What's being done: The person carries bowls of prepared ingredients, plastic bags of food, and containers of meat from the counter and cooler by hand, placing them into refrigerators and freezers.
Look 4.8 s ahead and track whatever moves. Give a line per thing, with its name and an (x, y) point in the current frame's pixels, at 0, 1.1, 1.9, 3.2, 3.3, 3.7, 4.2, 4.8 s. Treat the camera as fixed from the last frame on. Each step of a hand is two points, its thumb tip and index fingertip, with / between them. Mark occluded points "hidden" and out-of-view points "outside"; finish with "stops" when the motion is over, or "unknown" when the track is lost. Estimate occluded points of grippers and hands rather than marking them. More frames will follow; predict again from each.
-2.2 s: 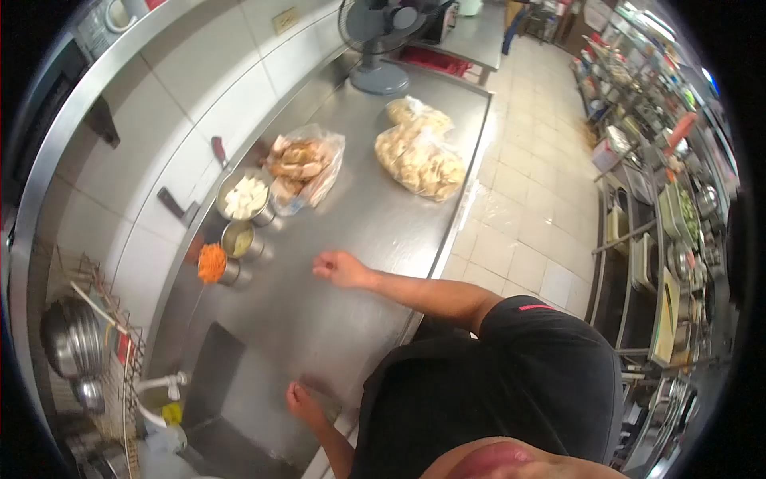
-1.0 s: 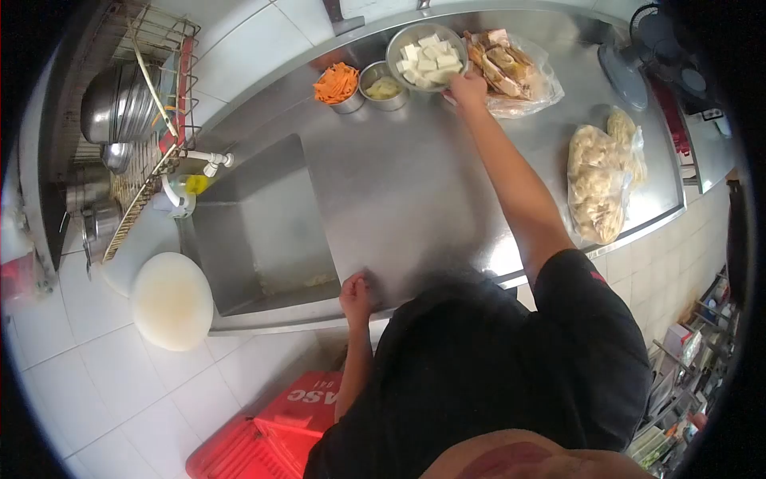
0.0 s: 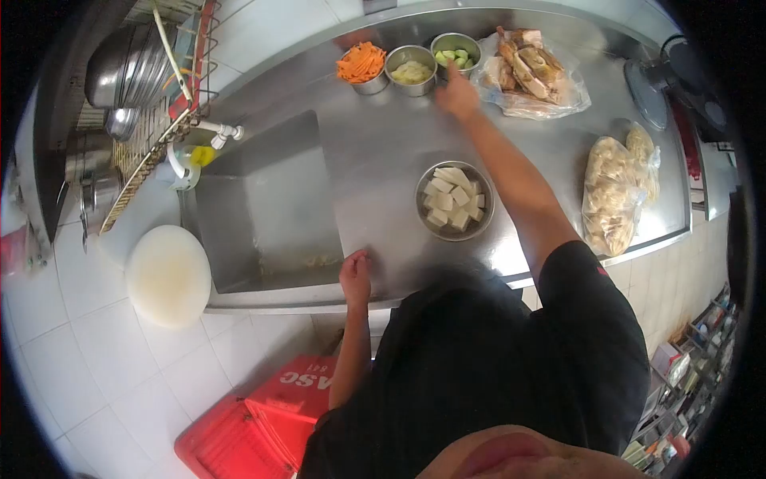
steel bowl of tofu cubes: (455, 200) (455, 200) (455, 200) (455, 200) (455, 200) (459, 192) (454, 188) (484, 200)
steel cup of sliced carrots: (363, 66) (363, 66) (364, 60) (454, 95) (453, 95) (514, 127) (585, 275) (552, 371)
steel cup of green vegetable pieces: (455, 55) (437, 92) (463, 97) (452, 124) (452, 126) (501, 153) (568, 260) (550, 358)
steel cup of pale yellow slices: (410, 71) (433, 116) hidden (450, 134) (450, 134) (493, 159) (559, 255) (544, 351)
left hand: (362, 258)/(364, 252) (349, 268)/(352, 263) (337, 271)/(340, 266) (389, 248)/(392, 244) (395, 243)/(399, 239) (427, 215)/(430, 213) (431, 203)/(426, 201) (465, 218)/(461, 209)
right hand: (439, 89)/(450, 66) (440, 122)/(452, 113) (373, 64)/(377, 67) (477, 104)/(472, 108) (478, 104)/(472, 107) (533, 151)/(524, 147) (589, 295)/(583, 282) (548, 385)/(550, 375)

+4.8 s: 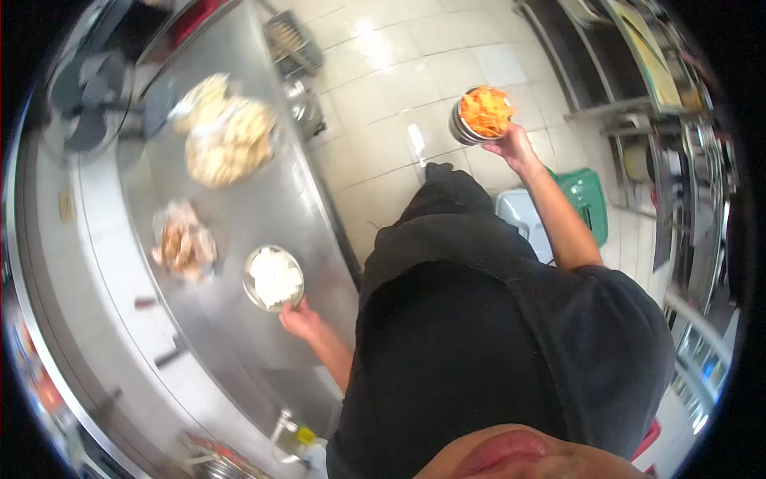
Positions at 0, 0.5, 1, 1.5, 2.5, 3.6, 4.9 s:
steel bowl of tofu cubes: (274, 278) (292, 120) (409, 34) (545, 28) (663, 146) (685, 256) (687, 262)
steel cup of sliced carrots: (485, 111) (535, 100) (577, 158) (600, 202) (645, 248) (670, 319) (678, 348)
steel cup of green vegetable pieces: (461, 125) (503, 102) (554, 148) (581, 182) (632, 234) (667, 306) (678, 337)
steel cup of pale yellow slices: (455, 131) (510, 134) (553, 139) (593, 173) (641, 226) (672, 301) (680, 334)
left hand: (287, 302)/(285, 299) (293, 145)/(290, 138) (393, 34)/(390, 32) (543, 16)/(541, 11) (667, 127)/(668, 127) (693, 246)/(693, 245) (693, 263)/(693, 260)
right hand: (500, 125)/(486, 121) (538, 119)/(529, 116) (573, 177)/(568, 171) (586, 213)/(583, 205) (633, 256)/(631, 250) (662, 322)/(661, 316) (672, 349)/(672, 344)

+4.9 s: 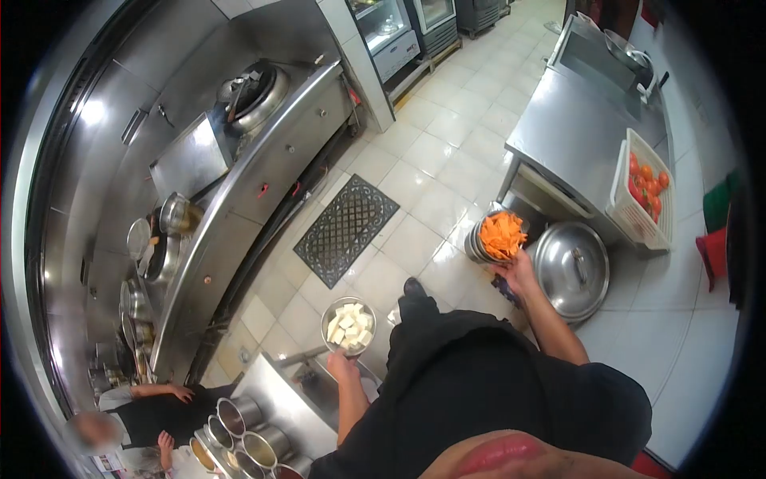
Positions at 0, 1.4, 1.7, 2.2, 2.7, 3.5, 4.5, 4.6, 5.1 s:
steel bowl of tofu cubes: (348, 326) (382, 103) (407, 62) (432, 32) (446, 22) (448, 6) (454, 7) (456, 9) (476, 11)
steel cup of sliced carrots: (502, 235) (496, 58) (505, 37) (534, 12) (568, 8) (570, 4) hidden hidden hidden
steel cup of green vegetable pieces: (479, 244) hidden hidden (526, 17) (563, 13) (564, 7) hidden hidden hidden
steel cup of pale yellow slices: (470, 249) hidden hidden (523, 19) (558, 15) (558, 10) hidden hidden hidden
glass refrigerator door: (436, 17) (436, 17) (436, 17) (436, 17) (436, 17) (436, 17) outside outside outside
left hand: (344, 350)/(338, 347) (370, 115)/(374, 115) (395, 62)/(396, 64) (419, 32)/(419, 32) (437, 22)/(436, 23) (443, 6)/(442, 7) (460, 10)/(460, 10) (463, 12)/(462, 12) (485, 13)/(484, 13)
right hand: (512, 247)/(501, 244) (503, 71)/(503, 79) (511, 53)/(510, 60) (541, 29)/(540, 33) (572, 17)/(573, 21) (536, 11)/(536, 12) outside outside outside

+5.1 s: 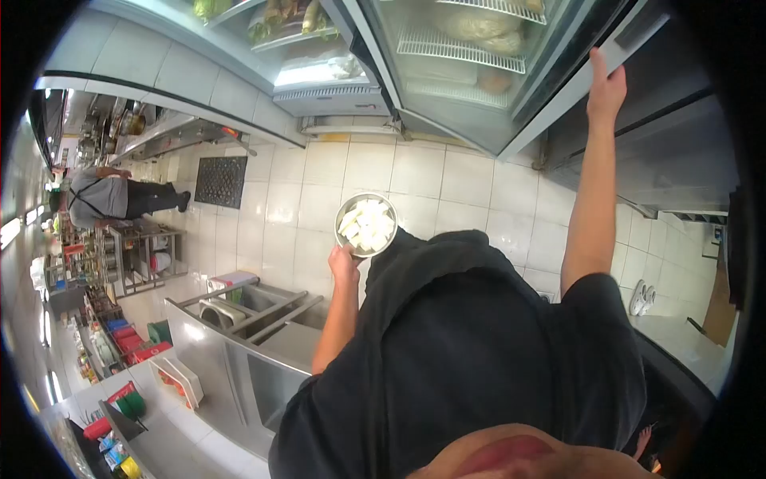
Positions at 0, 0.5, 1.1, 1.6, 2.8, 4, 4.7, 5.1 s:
steel bowl of tofu cubes: (366, 224) (356, 235) (343, 258) (366, 206) hidden hidden hidden hidden
glass refrigerator door: (497, 66) (439, 77) (236, 49) stops
left hand: (351, 248)/(349, 246) (339, 258)/(338, 256) (328, 277)/(328, 275) (347, 224)/(341, 226) (356, 190)/(356, 189) (344, 185)/(346, 184) (370, 188)/(371, 187) (371, 193)/(373, 194)
right hand: (593, 53)/(601, 52) (422, 189)/(456, 149) (376, 236)/(383, 229) (395, 200)/(397, 205) (420, 70)/(420, 71) (441, 275)/(443, 271) (413, 431)/(414, 425) (427, 449)/(432, 443)

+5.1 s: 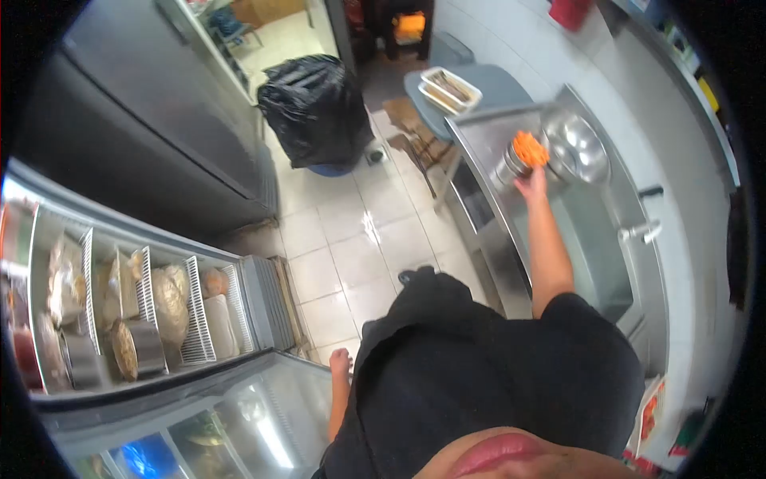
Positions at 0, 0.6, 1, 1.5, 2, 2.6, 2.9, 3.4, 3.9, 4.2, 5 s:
steel cup of sliced carrots: (528, 151) (524, 145) (397, 178) (239, 253) (201, 276) stops
steel cup of green vegetable pieces: (511, 166) (515, 162) (392, 197) (251, 267) (211, 280) (203, 282) stops
steel cup of pale yellow slices: (500, 177) (439, 192) (392, 204) hidden hidden hidden hidden hidden (213, 282) stops
glass refrigerator door: (203, 431) (203, 431) (203, 431) (203, 431) (203, 431) (203, 431) (203, 431) outside outside outside outside
left hand: (347, 349)/(347, 348) (356, 369)/(356, 370) (351, 372)/(354, 371) (371, 397)/(378, 397) (381, 396)/(387, 395) (374, 392)/(379, 390) (377, 393)/(381, 392) (372, 425)/(373, 436) (366, 434)/(363, 444) (362, 420)/(358, 434) (369, 408)/(368, 416)
right hand: (533, 159)/(527, 159) (537, 155)/(531, 152) (418, 178)/(412, 179) (253, 248)/(258, 245) (205, 270)/(211, 263) (199, 273)/(202, 271) (190, 274)/(193, 272) (267, 272)/(265, 264) (306, 284)/(305, 282) (323, 367)/(319, 366) (140, 273)/(133, 262)

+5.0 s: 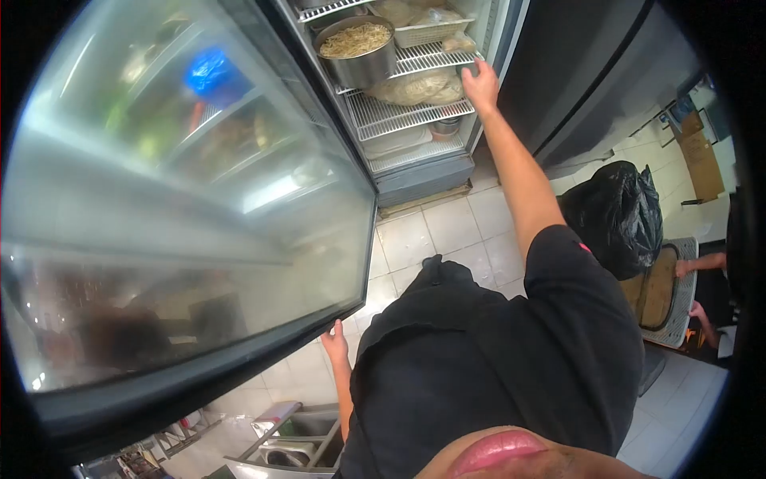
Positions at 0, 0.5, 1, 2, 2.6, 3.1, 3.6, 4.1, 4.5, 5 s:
glass refrigerator door: (191, 210) (204, 197) (176, 192) (155, 191) (142, 208) (375, 124) (413, 176) (479, 77) (437, 92) hidden
left hand: (338, 321)/(328, 318) (338, 319)/(321, 323) (334, 318)/(315, 322) (313, 305)/(296, 304) (331, 316)/(317, 314) (379, 321)/(358, 303) (386, 330)/(379, 311) (342, 347)/(335, 343) (309, 369)/(305, 370) (310, 385)/(311, 386)
right hand: (467, 70)/(475, 58) (457, 41)/(462, 32) (475, 47)/(481, 43) (454, 204)/(453, 196) (446, 248)/(444, 242) (432, 274)/(429, 266) (453, 294)/(459, 289) (450, 229)/(449, 220) (318, 239)/(324, 238) (253, 287)/(252, 283)

